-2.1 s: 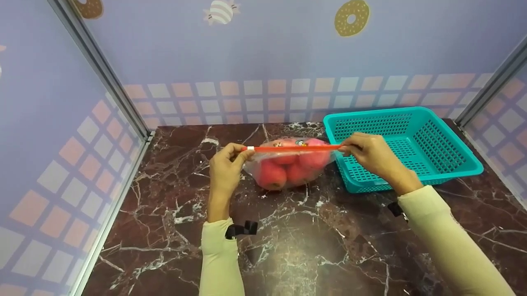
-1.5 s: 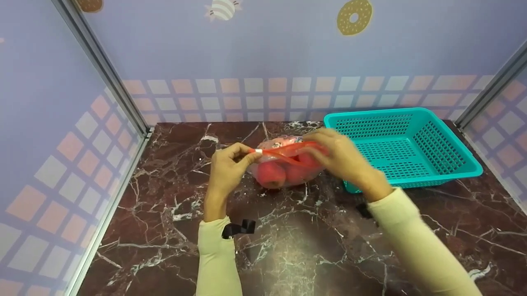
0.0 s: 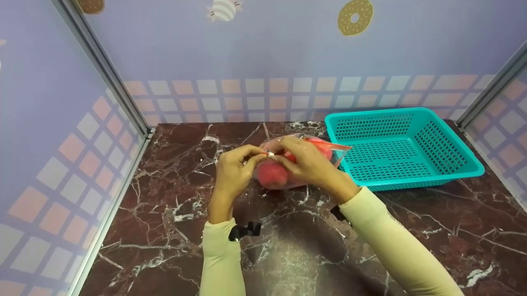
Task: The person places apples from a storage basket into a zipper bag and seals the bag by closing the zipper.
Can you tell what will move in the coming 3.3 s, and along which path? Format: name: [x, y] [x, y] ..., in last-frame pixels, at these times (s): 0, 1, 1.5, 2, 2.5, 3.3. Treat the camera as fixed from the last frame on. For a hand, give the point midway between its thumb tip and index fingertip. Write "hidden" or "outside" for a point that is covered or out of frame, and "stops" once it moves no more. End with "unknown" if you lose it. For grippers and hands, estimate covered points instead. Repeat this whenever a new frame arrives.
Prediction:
left hand: [264, 152] [255, 150] [260, 155] [252, 153] [250, 152] [245, 155]
right hand: [269, 152] [288, 153] [286, 154] [304, 149] [328, 148] [337, 148]

